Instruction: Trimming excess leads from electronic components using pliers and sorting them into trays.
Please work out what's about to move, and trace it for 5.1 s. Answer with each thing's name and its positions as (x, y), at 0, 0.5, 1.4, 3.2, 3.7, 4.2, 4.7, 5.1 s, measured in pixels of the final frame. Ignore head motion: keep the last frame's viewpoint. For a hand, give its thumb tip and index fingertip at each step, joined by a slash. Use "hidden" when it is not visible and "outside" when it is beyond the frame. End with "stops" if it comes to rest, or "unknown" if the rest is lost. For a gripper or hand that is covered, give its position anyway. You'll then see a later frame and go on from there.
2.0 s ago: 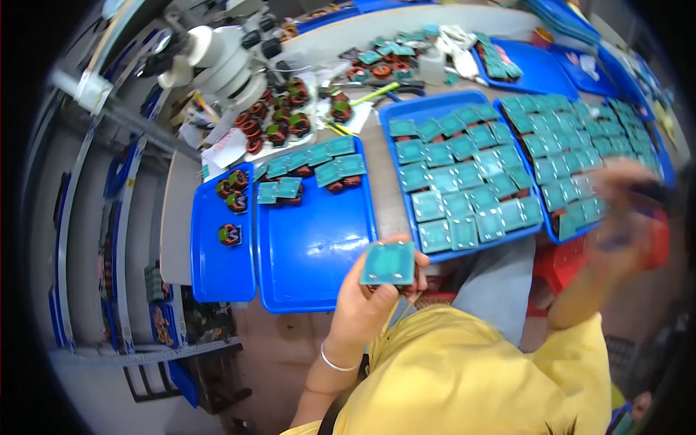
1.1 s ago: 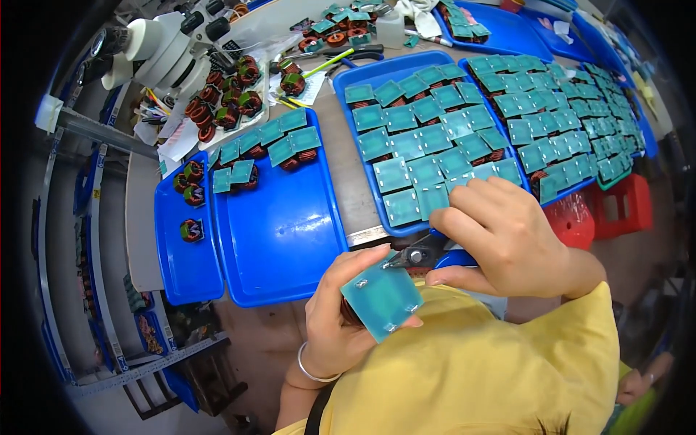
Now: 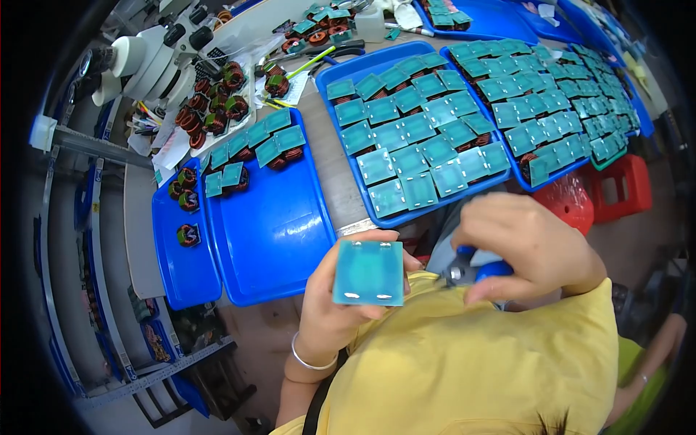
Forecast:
blue-handled cutting pliers: (465, 270) (422, 263) (423, 275) (397, 166) (429, 177) (440, 213) (450, 170) (423, 197)
copper coil with teal board: (370, 273) (396, 292) (387, 261) (332, 74) stops
copper coil with teal board: (268, 152) (268, 152) (268, 152) (331, 224) (363, 242) (362, 240) (355, 228) (332, 257)
left hand: (374, 329)/(392, 237) (431, 311)/(398, 239) (407, 298)/(382, 177) (306, 268)/(329, 200) (328, 266)/(358, 212) (377, 289)/(340, 206) (313, 247)/(360, 201) (284, 302)/(367, 232)
right hand: (465, 306)/(470, 249) (425, 286)/(446, 234) (425, 289)/(416, 251) (364, 236)/(363, 177) (396, 260)/(397, 184) (382, 273)/(407, 198) (445, 195)/(425, 152) (425, 227)/(400, 186)

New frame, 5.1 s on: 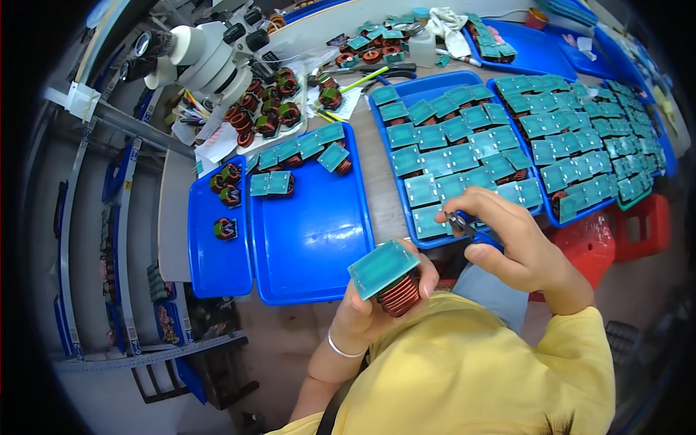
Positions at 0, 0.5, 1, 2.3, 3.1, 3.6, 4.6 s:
blue-handled cutting pliers: (470, 226) (457, 231) (460, 247) (519, 295) (565, 316) (563, 307) (592, 280)
copper coil with teal board: (384, 270) (380, 270) (400, 279) (520, 316) (588, 320) (589, 307) (584, 263)
left hand: (339, 305)/(417, 251) (321, 300)/(416, 264) (415, 327)/(413, 248) (495, 328)/(512, 282) (548, 343)/(571, 297) (550, 332)/(572, 288) (524, 238)/(560, 278)
right hand: (469, 252)/(450, 213) (456, 260)/(442, 221) (457, 270)/(451, 222) (510, 314)/(535, 285) (554, 333)/(578, 310) (552, 322)/(570, 303) (577, 284)/(585, 265)

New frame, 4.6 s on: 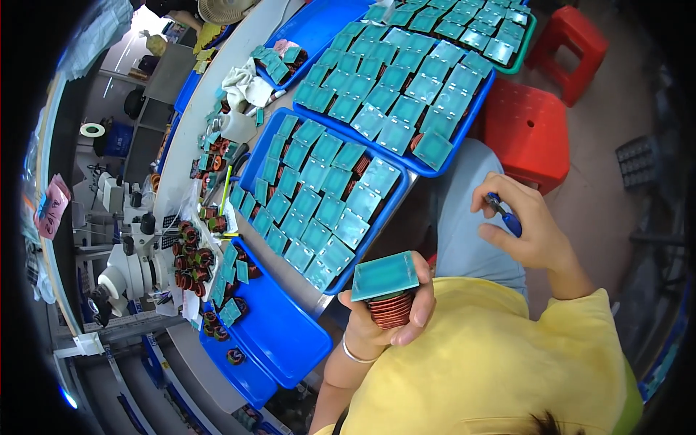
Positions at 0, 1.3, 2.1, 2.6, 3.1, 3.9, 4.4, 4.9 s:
blue-handled cutting pliers: (502, 212) (451, 294) (480, 250) (253, 194) (242, 167) (257, 277) (274, 284) (296, 270)
copper coil with teal board: (385, 278) (385, 294) (353, 273) (250, 212) (252, 173) (246, 178) stops
copper coil with teal board: (242, 271) (242, 271) (242, 271) (242, 271) (242, 271) (260, 316) (276, 324) (272, 325)
left hand: (312, 295)/(422, 271) (438, 321)/(364, 255) (307, 311)/(388, 250) (269, 305)/(248, 272) (260, 275)/(234, 274) (268, 331)/(241, 302) (266, 366)/(271, 309) (263, 345)/(270, 290)
right hand: (482, 235)/(479, 205) (451, 321)/(476, 262) (478, 277)/(488, 240) (272, 221)/(243, 199) (261, 180)/(248, 164) (272, 319)/(261, 294) (291, 345)/(269, 305) (306, 284)/(282, 261)

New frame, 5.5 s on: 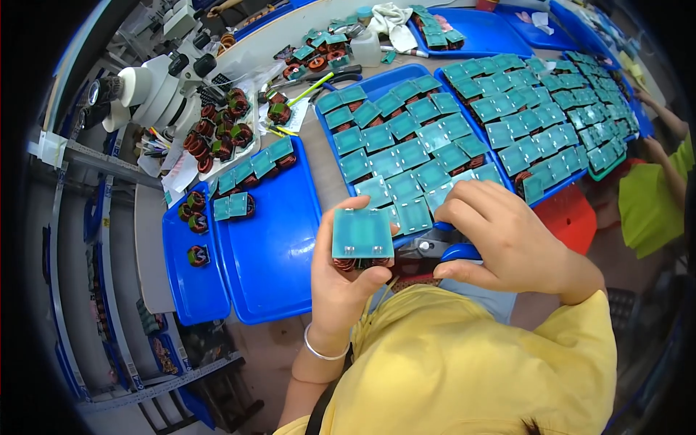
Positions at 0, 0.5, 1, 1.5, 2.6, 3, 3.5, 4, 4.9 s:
blue-handled cutting pliers: (435, 250) (440, 275) (482, 281) (525, 288) (525, 295) (544, 272) (546, 274) (534, 271) (564, 277)
copper coil with teal board: (362, 234) (375, 268) (433, 266) (500, 263) (507, 270) (513, 286) (514, 292) (508, 287) (508, 269)
left hand: (384, 263)/(362, 200) (426, 300)/(368, 222) (475, 312)/(435, 227) (528, 302)/(510, 232) (525, 303)/(522, 242) (538, 324)/(518, 247) (530, 337)/(531, 256) (521, 325)/(525, 253) (530, 291)/(515, 251)
right hand: (435, 277)/(447, 221) (445, 299)/(461, 248) (476, 303)/(500, 261) (516, 309)/(539, 279) (516, 315)/(542, 284) (534, 291)/(555, 262) (539, 290)/(560, 263) (527, 293)/(548, 268) (551, 299)/(565, 273)

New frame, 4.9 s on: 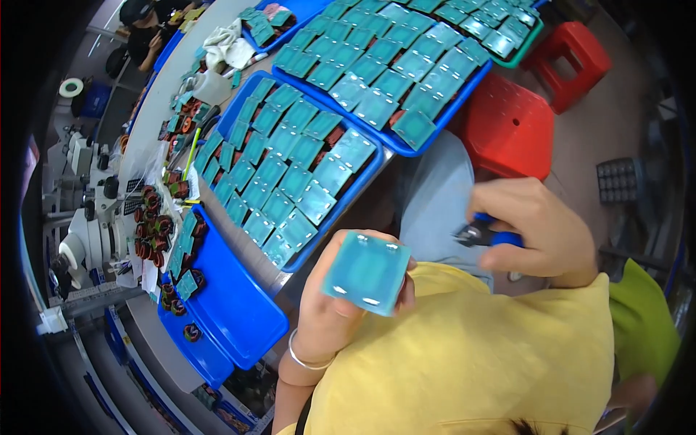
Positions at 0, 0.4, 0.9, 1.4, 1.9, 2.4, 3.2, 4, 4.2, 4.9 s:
blue-handled cutting pliers: (481, 234) (368, 260) (215, 104) (207, 136) (209, 236) (277, 238) (290, 307) (279, 294) (287, 321) (291, 277)
copper coil with teal board: (367, 273) (333, 275) (220, 112) (218, 126) stops
copper coil with teal board: (189, 282) (189, 282) (189, 282) (197, 288) (211, 304) (226, 262) (227, 279) (223, 281) (224, 294) (222, 270)
left hand: (372, 312)/(382, 238) (287, 284)/(360, 258) (193, 285)/(172, 283) (210, 290)/(186, 282) (238, 326)/(186, 277) (227, 287)/(216, 259) (210, 316)/(234, 250) (211, 300)/(239, 255) (212, 305)/(236, 260) (214, 298)/(225, 241)
right hand: (465, 276)/(483, 226) (376, 300)/(356, 253) (231, 116)/(211, 103) (216, 149)/(199, 136) (214, 282)/(215, 263) (261, 307)/(248, 244) (264, 318)/(242, 291) (265, 304)/(215, 269) (272, 311)/(216, 299) (271, 291)/(239, 259)

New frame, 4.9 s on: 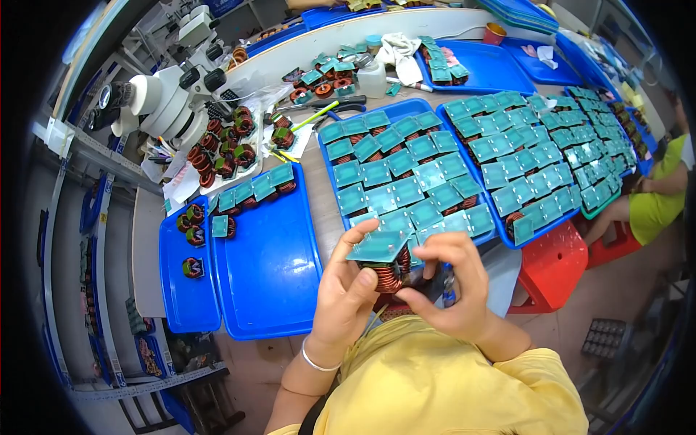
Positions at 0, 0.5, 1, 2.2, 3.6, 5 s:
blue-handled cutting pliers: (449, 288) (433, 286) (426, 281) (441, 252) (470, 309) (480, 284)
copper coil with teal board: (380, 249) (379, 253) (373, 253) (385, 266) (405, 294) (392, 272)
left hand: (368, 269)/(377, 225) (392, 282)/(361, 237) (395, 281)/(354, 242) (399, 302)/(357, 260) (388, 309)/(394, 277) (390, 299)/(394, 239)
right hand: (401, 290)/(417, 252) (388, 299)/(408, 252) (388, 296)/(395, 237) (415, 304)/(390, 233) (408, 344)/(426, 263) (437, 315)/(447, 256)

